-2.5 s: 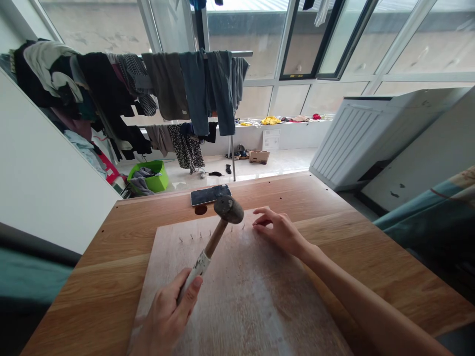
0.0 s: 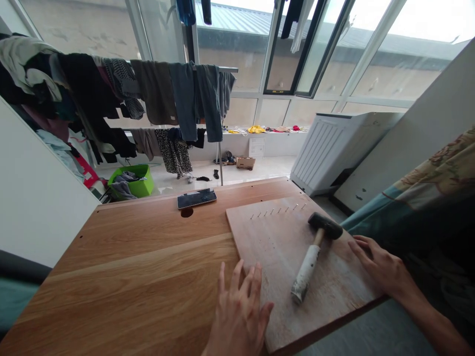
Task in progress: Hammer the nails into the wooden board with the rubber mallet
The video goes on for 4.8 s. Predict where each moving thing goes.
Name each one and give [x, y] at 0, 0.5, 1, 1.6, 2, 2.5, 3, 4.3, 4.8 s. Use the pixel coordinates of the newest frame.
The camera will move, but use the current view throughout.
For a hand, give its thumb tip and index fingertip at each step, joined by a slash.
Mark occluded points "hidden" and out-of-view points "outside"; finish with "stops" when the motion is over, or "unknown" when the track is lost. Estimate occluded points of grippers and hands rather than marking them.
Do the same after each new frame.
pale wooden board: [298, 261] [228, 278] [222, 277] [222, 277] [222, 277] [222, 277] [222, 277] [122, 305] [212, 281]
steel nail: [280, 211] [280, 211] [280, 211] [280, 211] [280, 211] [203, 226] [198, 236] stops
steel nail: [272, 213] [272, 213] [272, 213] [272, 213] [194, 232] [202, 239] [210, 246] stops
steel nail: [287, 209] [287, 209] [287, 209] [287, 209] [287, 209] [213, 225] [203, 276] stops
steel nail: [295, 207] [295, 207] [295, 207] [295, 207] [226, 225] [215, 248] [195, 287] stops
left hand: [268, 299]/[262, 267] [189, 348]/[187, 311] unknown
right hand: [349, 243]/[348, 241] [294, 279]/[292, 261] [269, 229]/[266, 225] [238, 217]/[233, 218] [226, 223]/[229, 228] [217, 222]/[220, 230] [223, 240]/[218, 241] [205, 284]/[203, 265] [265, 268]/[266, 262]

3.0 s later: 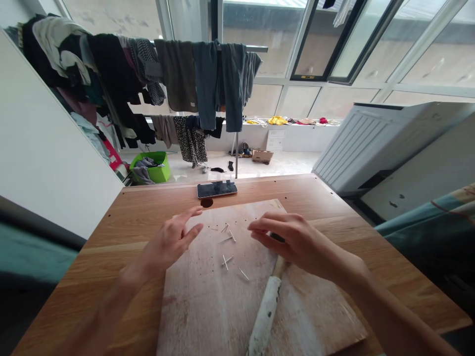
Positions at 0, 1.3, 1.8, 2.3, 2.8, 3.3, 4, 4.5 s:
rubber mallet with white handle: [276, 277] [276, 277] [276, 277] [294, 269] [272, 258] [313, 259] [302, 236] [294, 241]
pale wooden board: [243, 272] [146, 284] [231, 270] stops
steel nail: [225, 228] [225, 228] [225, 228] [216, 228] [208, 229] [258, 215] [265, 216] hidden
right hand: [254, 237]/[246, 237] [227, 277]/[224, 257] [294, 271]/[292, 263] [284, 265]/[285, 258] [272, 265]/[271, 255] [303, 266]/[300, 250] [296, 234]/[288, 234] [288, 244]/[280, 247]

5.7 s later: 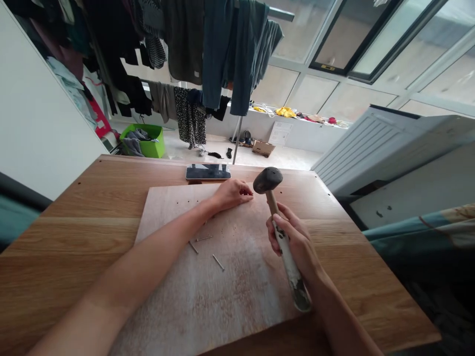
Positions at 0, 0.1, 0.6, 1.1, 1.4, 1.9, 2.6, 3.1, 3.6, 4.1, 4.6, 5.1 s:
rubber mallet with white handle: [276, 218] [276, 218] [273, 218] [275, 218] [273, 217] [271, 218] [263, 222] [266, 221] [265, 221] [264, 215] [255, 217] [249, 223]
steel nail: hidden hidden hidden [217, 208] [226, 203] [239, 194] [240, 196] [239, 196] [239, 196] [239, 196] [239, 196] hidden
left hand: [252, 198]/[253, 198] [252, 197]/[253, 198] [252, 199]/[253, 198] [214, 212]/[216, 210] [222, 205]/[229, 208] [240, 195]/[243, 194] [238, 197]/[242, 187] [216, 210]/[216, 214] [223, 197]/[227, 202] [224, 196]/[228, 201] [228, 197]/[230, 199] [228, 198]/[230, 200]
right hand: [273, 213]/[267, 204] [272, 213]/[265, 204] [268, 215]/[263, 205] [270, 212]/[265, 207] [269, 212]/[265, 207] [268, 214]/[263, 208] [260, 218]/[250, 208] [262, 217]/[255, 205] [262, 217]/[255, 203] [261, 211]/[253, 200] [250, 215]/[244, 210] [244, 220]/[239, 222]

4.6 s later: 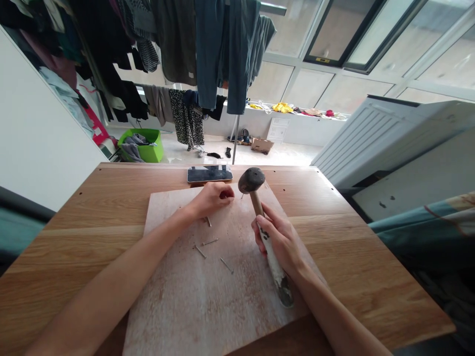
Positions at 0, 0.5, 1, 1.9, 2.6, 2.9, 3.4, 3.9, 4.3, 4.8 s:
rubber mallet with white handle: [260, 218] [255, 224] [257, 223] [257, 223] [256, 223] [251, 216] [244, 224] stops
steel nail: [209, 222] [209, 222] [209, 222] [209, 222] [209, 222] [209, 222] [209, 222] [209, 222] [206, 216] [206, 209]
left hand: [232, 199]/[233, 200] [232, 199]/[234, 201] [208, 218]/[202, 217] [212, 218]/[219, 220] [221, 199]/[223, 199] [222, 199]/[223, 196] [221, 200]/[222, 197] [194, 220]/[202, 223] [198, 215]/[203, 215] [208, 211]/[214, 213]
right hand: [256, 216]/[249, 211] [250, 221]/[245, 224] [252, 220]/[249, 222] [252, 220]/[250, 224] [251, 220]/[248, 224] [246, 212]/[237, 206] [238, 222]/[230, 206] [241, 220]/[233, 207] stops

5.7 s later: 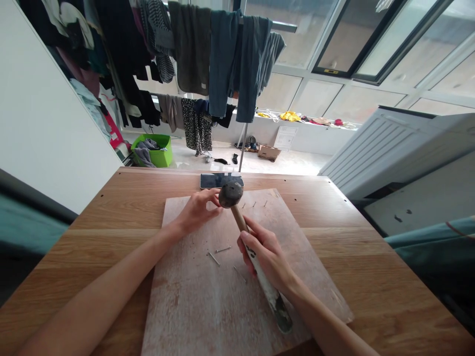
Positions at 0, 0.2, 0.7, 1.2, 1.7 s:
steel nail: [223, 249] [223, 249] [223, 249] [209, 208] [214, 208]
left hand: [220, 207]/[224, 200] [220, 208]/[225, 200] [222, 238]/[221, 231] [203, 213]/[209, 216] [209, 208]/[212, 213]
right hand: [240, 229]/[230, 217] [238, 231]/[229, 220] [249, 227]/[240, 216] stops

